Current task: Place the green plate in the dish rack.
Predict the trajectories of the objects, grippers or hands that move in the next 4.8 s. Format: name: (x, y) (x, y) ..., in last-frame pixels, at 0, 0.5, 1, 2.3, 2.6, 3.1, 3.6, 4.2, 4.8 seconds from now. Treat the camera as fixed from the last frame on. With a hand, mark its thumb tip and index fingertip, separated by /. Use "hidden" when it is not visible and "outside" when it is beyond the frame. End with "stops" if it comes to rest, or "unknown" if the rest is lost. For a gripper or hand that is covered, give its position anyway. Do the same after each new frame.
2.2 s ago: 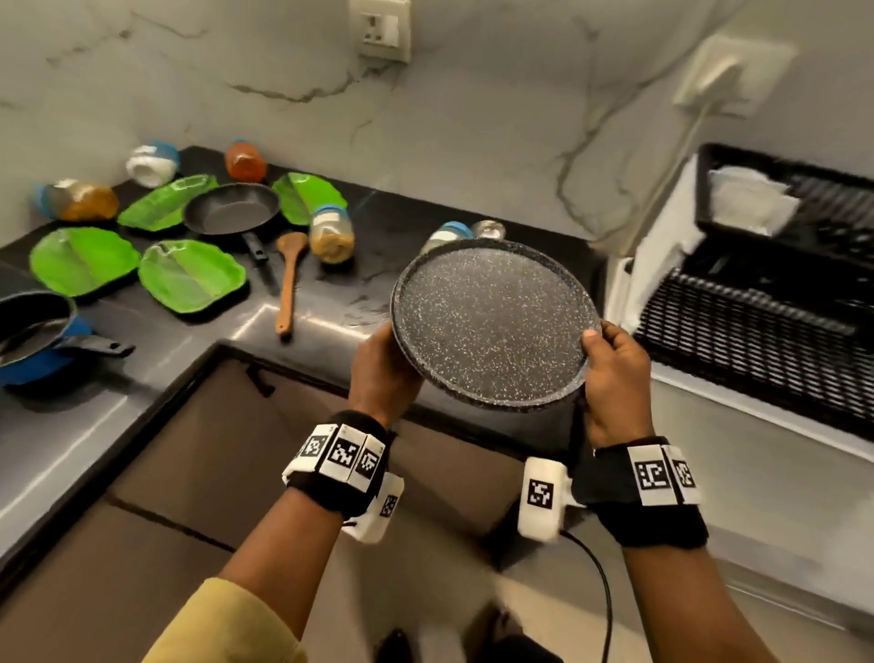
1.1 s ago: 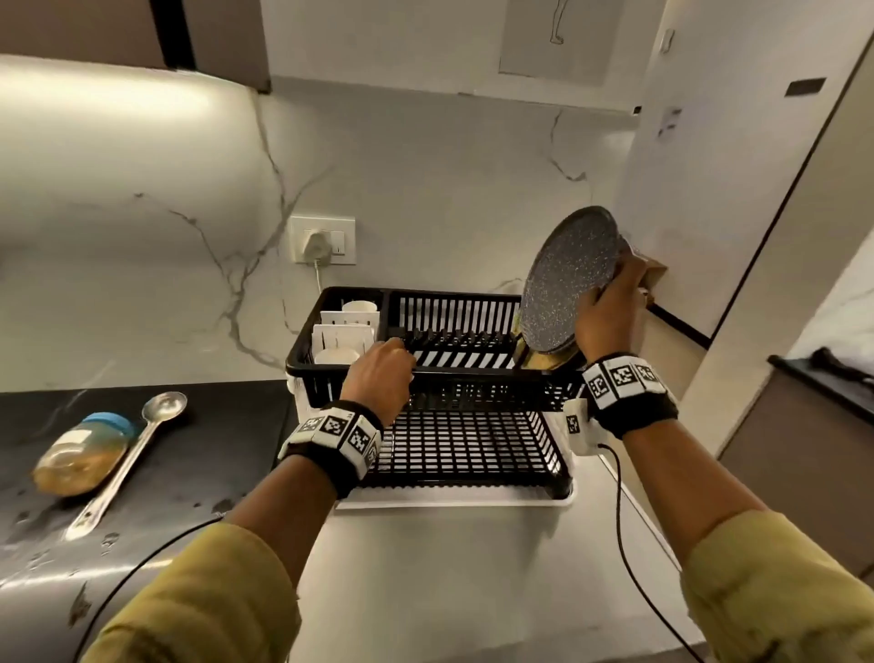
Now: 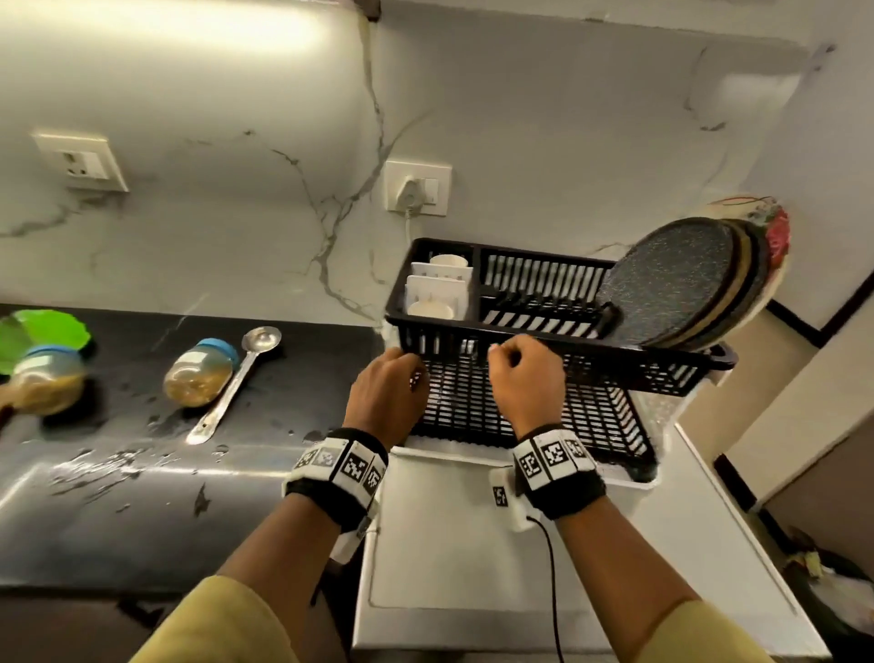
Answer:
green leaf-shaped plate: (52, 332) (52, 332) (52, 332) (38, 342) (47, 326) (30, 300) (72, 346) (394, 301) (662, 274)
green leaf-shaped plate: outside outside outside outside outside outside outside (235, 347) (441, 323)
left hand: (423, 376)/(420, 382) (153, 447)/(143, 460) outside outside outside outside outside (157, 369)/(178, 366) (382, 338)/(393, 333)
right hand: (496, 345)/(497, 360) (216, 425)/(226, 445) outside (73, 355)/(106, 352) (90, 321)/(91, 326) (92, 302)/(82, 310) (169, 356)/(149, 371) (467, 340)/(459, 338) (710, 268)/(713, 258)

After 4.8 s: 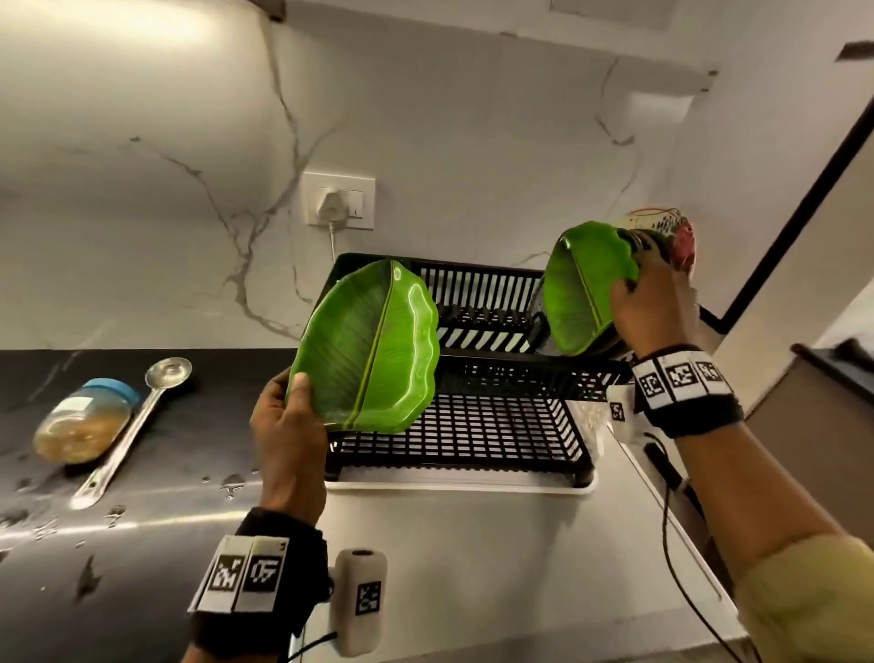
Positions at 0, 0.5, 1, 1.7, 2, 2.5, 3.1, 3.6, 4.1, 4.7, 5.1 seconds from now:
green leaf-shaped plate: (587, 287) (542, 302) (544, 295) stops
green leaf-shaped plate: (369, 349) (383, 343) (428, 328) (541, 284) (519, 299) (511, 295) hidden hidden hidden hidden hidden
left hand: (300, 372)/(315, 363) (313, 365)/(329, 358) (362, 357)/(376, 351) (403, 349)/(408, 352) (406, 345)/(410, 349) (389, 360)/(392, 361) (23, 509)/(17, 518) outside outside outside outside
right hand: (630, 279)/(632, 268) (563, 297)/(565, 300) (470, 361)/(454, 384) (571, 272)/(576, 257) (535, 299)/(542, 289) (499, 330)/(540, 294) (75, 492)/(91, 503) outside outside outside outside

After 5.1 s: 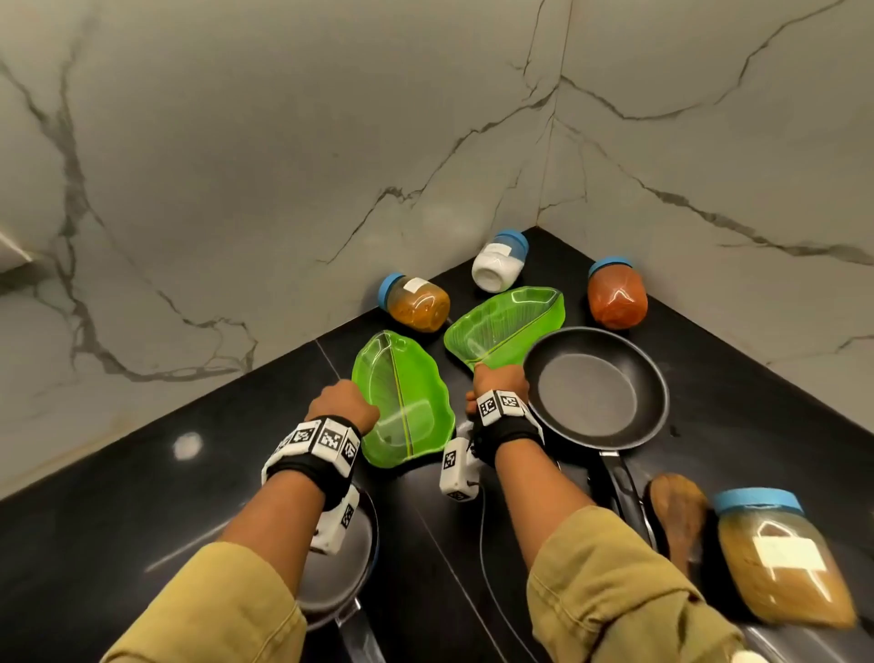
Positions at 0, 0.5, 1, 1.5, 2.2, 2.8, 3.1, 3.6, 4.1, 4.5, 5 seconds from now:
green leaf-shaped plate: (504, 327) (494, 320) (500, 333) outside hidden hidden hidden hidden hidden hidden hidden
green leaf-shaped plate: (402, 398) (398, 389) (369, 367) (838, 552) hidden hidden hidden hidden hidden hidden hidden
left hand: (369, 413)/(350, 406) (363, 420)/(355, 427) (323, 377)/(326, 388) (746, 545)/(795, 584) unknown
right hand: (471, 375)/(477, 392) (472, 352)/(467, 354) (543, 367)/(532, 358) outside unknown

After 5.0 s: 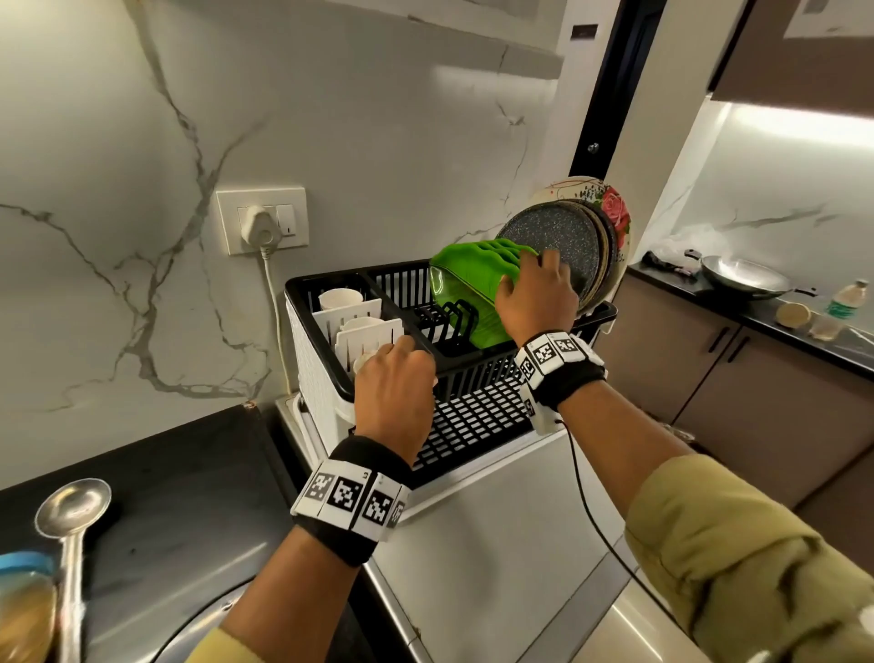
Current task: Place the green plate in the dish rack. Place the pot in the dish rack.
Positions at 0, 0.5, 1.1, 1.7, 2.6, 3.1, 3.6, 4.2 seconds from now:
left hand: (427, 374)/(423, 374) (403, 405)/(404, 411) outside unknown
right hand: (506, 280)/(520, 271) (424, 389)/(429, 395) outside unknown

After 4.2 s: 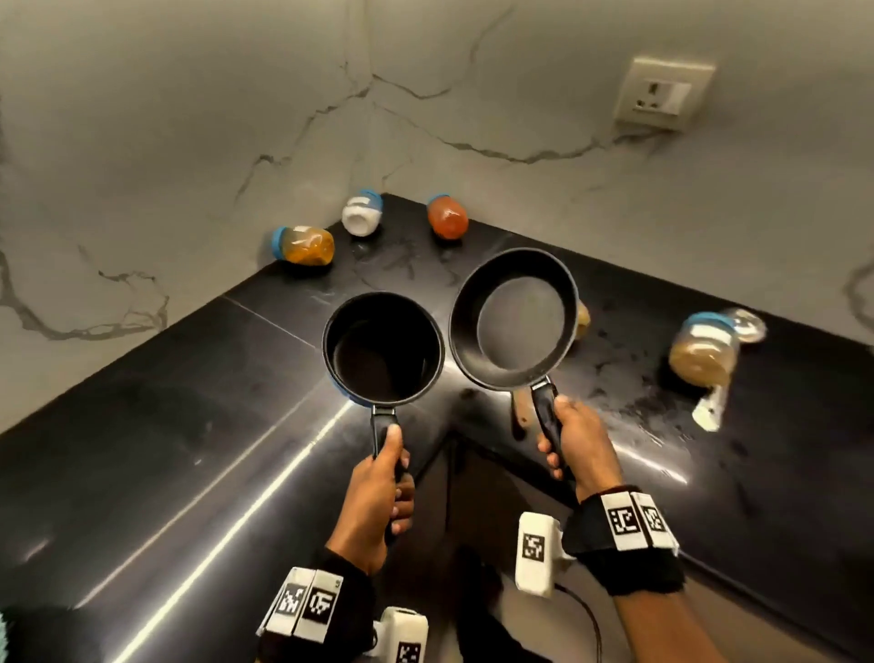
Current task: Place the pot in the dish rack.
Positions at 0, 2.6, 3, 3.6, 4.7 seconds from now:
blue saucepan: (384, 350) outside outside outside outside
small frying pan with blue underside: (513, 319) hidden hidden outside outside
left hand: (396, 422)/(404, 460) outside outside outside outside

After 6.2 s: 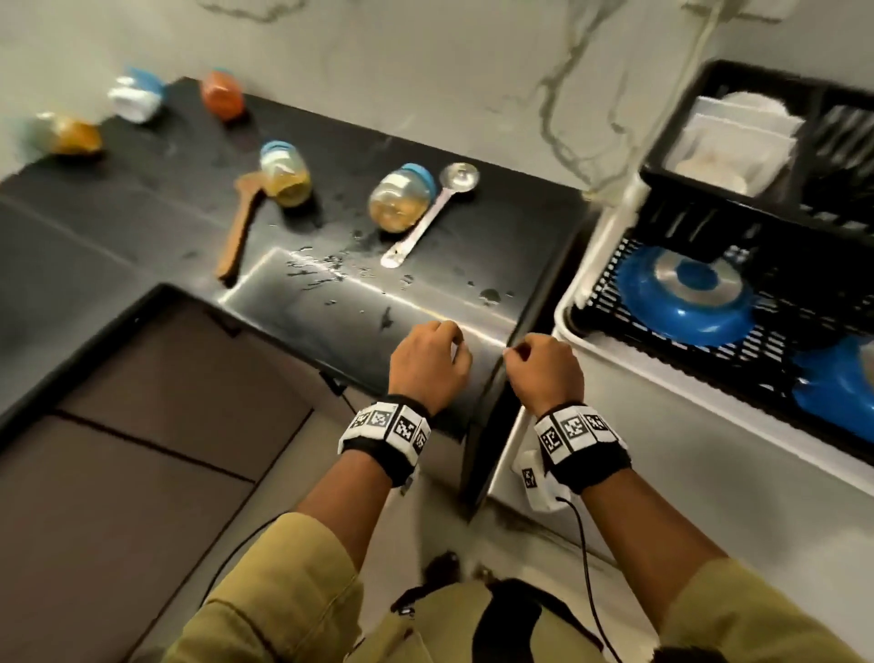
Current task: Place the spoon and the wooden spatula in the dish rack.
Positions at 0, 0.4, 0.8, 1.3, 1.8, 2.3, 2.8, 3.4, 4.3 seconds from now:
wooden spatula: (239, 223) (239, 223) (239, 223) (238, 204) (239, 206) (339, 202) (541, 304) (607, 333) (728, 311)
long steel spoon: (429, 215) (429, 215) (429, 215) (426, 210) (445, 204) (495, 243) (697, 349) (673, 340) (673, 326)
left hand: (468, 348)/(460, 349) (364, 340)/(357, 349) (297, 290)/(292, 301) (242, 236)/(232, 235) (244, 234)/(233, 245) (324, 246)/(317, 265) (499, 346)/(477, 357) (566, 369)/(548, 382) (653, 361)/(661, 350)
right hand: (513, 352)/(516, 359) (441, 303)/(439, 308) (414, 259)/(417, 264) (412, 228)/(423, 239) (443, 231)/(451, 240) (502, 284)/(518, 293) (730, 395)/(749, 394) (729, 351)/(733, 330) (739, 344)/(733, 345)

